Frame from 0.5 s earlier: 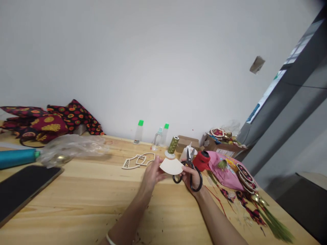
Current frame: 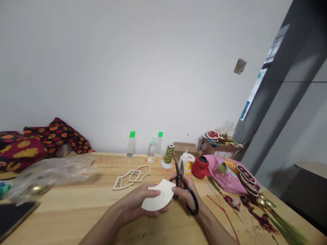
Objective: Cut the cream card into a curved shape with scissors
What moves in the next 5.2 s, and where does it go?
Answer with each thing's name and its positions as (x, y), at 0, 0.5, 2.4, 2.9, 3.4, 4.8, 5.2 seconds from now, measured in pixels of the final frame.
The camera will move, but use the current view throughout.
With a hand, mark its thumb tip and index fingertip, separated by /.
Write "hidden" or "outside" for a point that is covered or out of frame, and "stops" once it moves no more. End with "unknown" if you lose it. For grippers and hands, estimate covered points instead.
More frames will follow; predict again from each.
cream fan-shaped card: (160, 196) (155, 174) hidden hidden (150, 190) (154, 191) (154, 194)
black-handled scissors: (181, 185) (177, 180) (170, 188) (169, 189) (168, 191) (169, 197) (171, 196)
left hand: (162, 189)/(167, 188) (155, 174)/(153, 165) unknown
right hand: (172, 187)/(173, 177) (179, 185)/(173, 173) (174, 184)/(170, 179) unknown

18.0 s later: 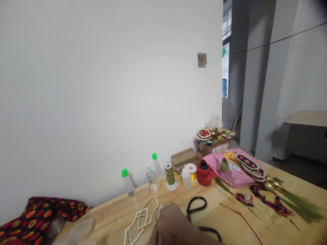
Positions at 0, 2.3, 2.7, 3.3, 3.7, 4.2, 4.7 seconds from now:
cream fan-shaped card: (159, 213) hidden hidden (157, 222) (158, 221) (160, 222) (158, 229)
black-handled scissors: (190, 218) (190, 218) (190, 218) (191, 219) (195, 216) (190, 215) (181, 221)
right hand: (160, 240)/(164, 241) (230, 212)/(232, 223) (238, 225)/(227, 214) (205, 237)/(194, 214) (209, 233)/(200, 209) (191, 230)/(186, 214) (184, 233)/(178, 221)

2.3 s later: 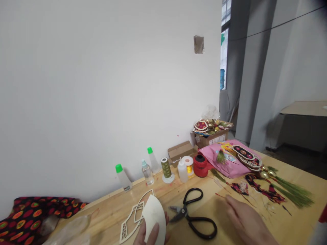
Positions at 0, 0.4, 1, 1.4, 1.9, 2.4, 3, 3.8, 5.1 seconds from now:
cream fan-shaped card: hidden hidden (153, 215) (153, 214) (156, 215) (154, 221) (156, 221) (156, 217) (155, 220)
black-handled scissors: (186, 212) (186, 212) (187, 210) (191, 208) (186, 208) (176, 213) (178, 214) stops
right hand: (225, 202)/(226, 213) (233, 214)/(222, 204) (200, 226)/(190, 205) (205, 223)/(196, 200) (186, 222)/(182, 206) (180, 224)/(173, 213) (183, 223)/(176, 214) (182, 218)/(177, 212) (185, 219)/(178, 214)

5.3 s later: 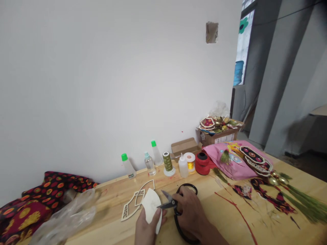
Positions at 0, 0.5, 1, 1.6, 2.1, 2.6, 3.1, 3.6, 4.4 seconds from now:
black-handled scissors: (176, 203) (176, 202) (176, 203) (175, 203) (176, 202) (178, 194) (176, 198) stops
right hand: (180, 211)/(174, 204) (179, 209)/(174, 202) (180, 211)/(174, 204) (179, 211)/(173, 205) (178, 210)/(173, 203) (182, 200)/(175, 191) (180, 206)/(173, 198) (177, 205)/(171, 199) (177, 206)/(171, 199)

